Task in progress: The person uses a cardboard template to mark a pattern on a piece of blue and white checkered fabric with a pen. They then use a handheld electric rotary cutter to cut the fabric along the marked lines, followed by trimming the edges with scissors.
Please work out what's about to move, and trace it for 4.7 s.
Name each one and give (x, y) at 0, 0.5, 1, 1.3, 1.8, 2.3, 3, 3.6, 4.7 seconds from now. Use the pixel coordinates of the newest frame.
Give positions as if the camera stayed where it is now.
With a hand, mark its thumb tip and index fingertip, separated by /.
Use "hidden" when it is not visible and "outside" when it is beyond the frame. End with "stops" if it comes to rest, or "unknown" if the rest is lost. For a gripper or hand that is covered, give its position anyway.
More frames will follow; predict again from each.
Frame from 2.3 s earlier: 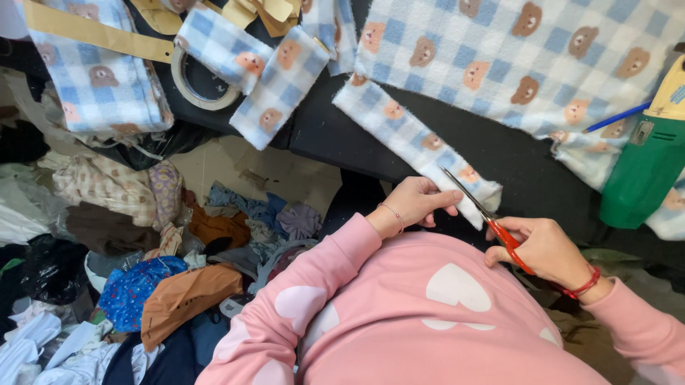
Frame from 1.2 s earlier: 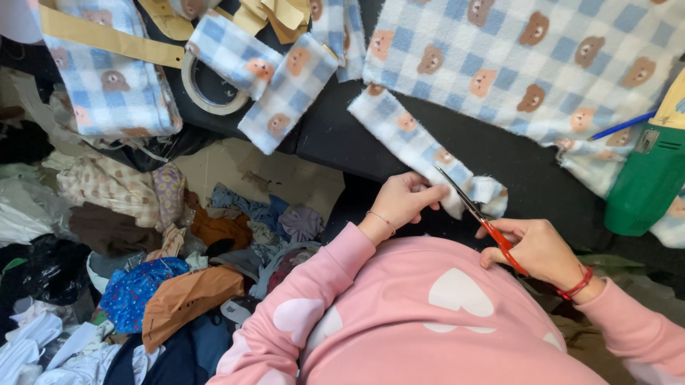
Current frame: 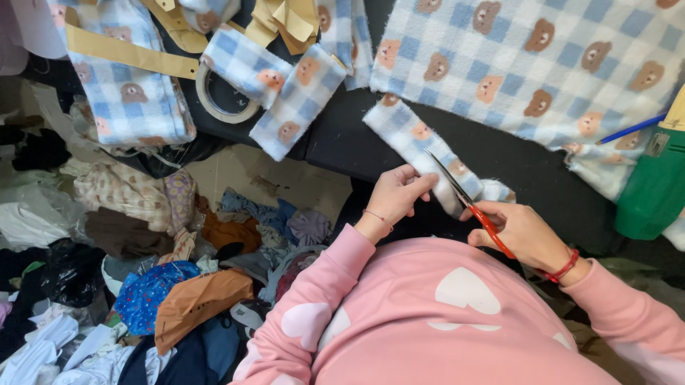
red-handled scissors: (473, 209) (468, 206) (457, 194) (457, 199) (444, 186) (443, 191) (441, 182) (430, 171) (410, 158)
narrow checkered fabric strip: (433, 156) (430, 156) (427, 155) (429, 157) (429, 156) (429, 156) (438, 153) (434, 150) (405, 144)
left hand: (435, 176)/(434, 182) (427, 170)/(427, 175) (423, 165)/(425, 169) (418, 161)/(417, 167) (414, 156)/(414, 164) (400, 145)/(401, 156) (405, 146)/(405, 153) (399, 141)/(401, 148) (385, 142)/(386, 145)
right hand: (470, 240)/(467, 222) (465, 239)/(472, 224) (453, 228)/(458, 216) (456, 233)/(462, 220) (440, 220)/(442, 206) (443, 225)/(444, 212) (434, 220)/(443, 203) (425, 207)/(427, 188) (408, 193)/(407, 179)

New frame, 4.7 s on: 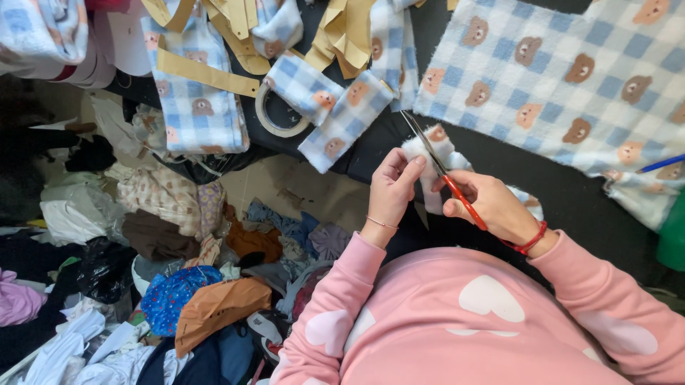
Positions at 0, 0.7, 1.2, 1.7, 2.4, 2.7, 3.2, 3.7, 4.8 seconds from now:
red-handled scissors: (446, 178) (452, 174) (554, 76) (622, 130) (632, 126) (632, 126) (632, 126) (632, 126) (590, 228)
narrow checkered fabric strip: (458, 164) (382, 191) (382, 191) (512, 179) (510, 165) (466, 104) hidden outside outside
thin fabric offcut: (428, 182) (375, 183) hidden hidden hidden hidden hidden hidden hidden
left hand: (418, 160)/(418, 164) (339, 174)/(339, 167) (111, 150)/(72, 152) (458, 142)/(465, 121) (444, 169)/(432, 154) (457, 97)/(453, 82) unknown
right hand: (439, 210)/(437, 197) (455, 207)/(448, 182) (563, 121)/(573, 101) (610, 168)/(623, 136) outside outside outside unknown

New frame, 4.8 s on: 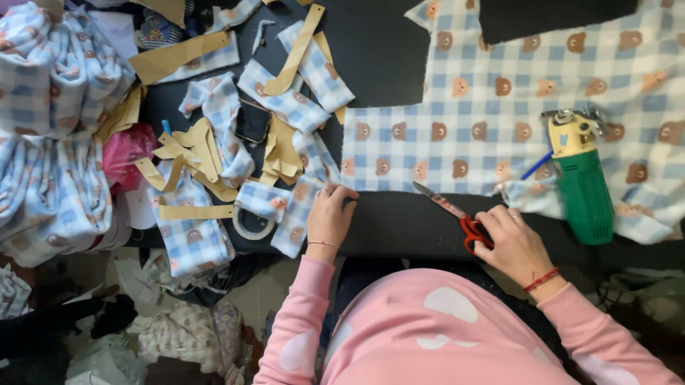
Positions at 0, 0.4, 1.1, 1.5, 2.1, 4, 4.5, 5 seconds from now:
red-handled scissors: (462, 217) (446, 229) (451, 235) (437, 237) (405, 223) stops
green electric rotary cutter: (581, 176) (555, 152) outside outside outside hidden hidden hidden
blue and white pen: (537, 166) (537, 166) (537, 166) (537, 166) (559, 158) hidden (485, 137) (455, 122)
cardboard strip template with hole: (196, 212) (196, 212) (196, 212) (196, 212) (196, 212) (196, 212) (196, 212) (156, 249)
left hand: (355, 206)/(354, 200) (351, 203)/(359, 191) (422, 229)/(433, 216) (407, 233)/(415, 228) (360, 197)/(350, 186) (325, 161)/(322, 156) (171, 253)/(142, 237) (147, 239)/(151, 230)
right hand: (477, 243)/(481, 219) (537, 184)/(573, 166) (677, 221)/outside (631, 184)/(632, 170) (567, 164)/(564, 159) unknown

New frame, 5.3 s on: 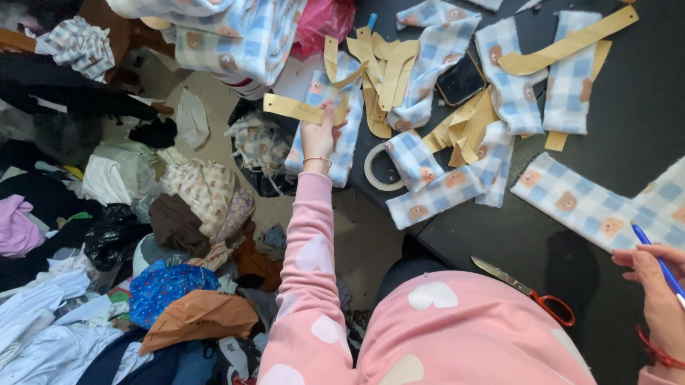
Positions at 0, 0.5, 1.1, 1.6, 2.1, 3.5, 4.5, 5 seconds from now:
blue and white pen: (661, 265) (660, 265) (657, 272) (658, 273) (663, 276) outside outside outside
long cardboard template with curved end: hidden hidden hidden hidden hidden (614, 278) (629, 244) (632, 243)
left hand: (327, 104)/(331, 108) (367, 99)/(359, 105) (377, 111)/(373, 107) (356, 98)/(353, 95) (355, 102)/(346, 92) (590, 226)/(573, 223) (554, 198)/(561, 201) (555, 195)/(564, 200)
right hand: (642, 255)/(638, 255) (633, 247)/(635, 248) (629, 250)/(633, 251) (630, 251)/(634, 251) (633, 250)/(636, 251) (636, 343)/(646, 325) (678, 307)/outside outside

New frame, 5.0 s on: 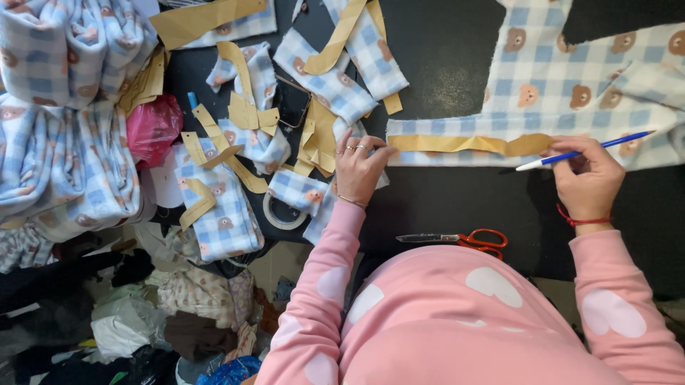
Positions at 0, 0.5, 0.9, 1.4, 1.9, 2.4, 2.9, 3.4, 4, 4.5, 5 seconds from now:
blue and white pen: (584, 151) (560, 156) (529, 149) (576, 151) (589, 143) (470, 131) (537, 149) (500, 143) (496, 128) (516, 135) (559, 133)
long cardboard template with curved end: (469, 143) (447, 143) (450, 143) (472, 147) (470, 144) (419, 144) (441, 141) (434, 146) (442, 139) (448, 147) (463, 144)
left hand: (383, 152)/(390, 152) (463, 191)/(464, 150) (470, 202)/(474, 151) (469, 203)/(474, 152) (477, 205)/(480, 148) (484, 205)/(473, 150) (481, 204)/(482, 146) (474, 212)/(459, 147) (392, 142)/(379, 128) (388, 139)/(372, 126) (389, 141)/(374, 135)
right hand: (554, 153)/(556, 151) (524, 161)/(547, 158) (488, 162)/(517, 152) (551, 157)/(554, 147) (550, 155)/(562, 144) (454, 127)/(448, 117) (488, 161)/(518, 146) (462, 157)/(492, 141) (479, 137)/(484, 131) (499, 147)/(505, 137) (525, 143)/(542, 133)

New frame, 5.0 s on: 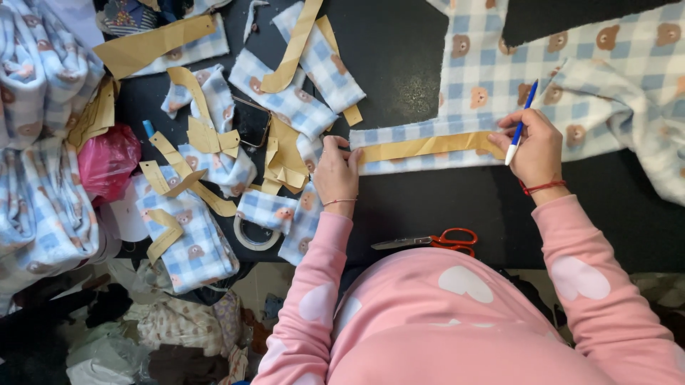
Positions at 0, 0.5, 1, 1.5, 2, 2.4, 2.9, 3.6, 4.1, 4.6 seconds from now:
blue and white pen: (521, 123) (519, 130) (522, 131) (519, 128) (519, 127) (438, 136) (427, 133) (434, 132) (475, 145) (488, 127)
long cardboard template with curved end: (431, 145) (429, 149) (429, 146) (425, 146) (425, 147) (403, 147) (403, 147) (404, 146) (414, 147) (418, 147)
left hand: (359, 151)/(343, 147) (357, 152)/(347, 151) (378, 170)/(385, 151) (436, 200)/(418, 147) (440, 213)/(440, 145) (442, 208)/(428, 146) (441, 205)/(429, 145) (444, 205)/(434, 142) (442, 208)/(440, 144) (437, 210)/(439, 145)
right hand: (491, 137)/(505, 125) (491, 142)/(503, 133) (493, 142)/(503, 133) (494, 142)/(500, 135) (494, 143)/(501, 132) (422, 137)/(416, 126) (411, 135)/(407, 132) (421, 136)/(416, 132) (456, 149)/(453, 131) (470, 143)/(475, 130)

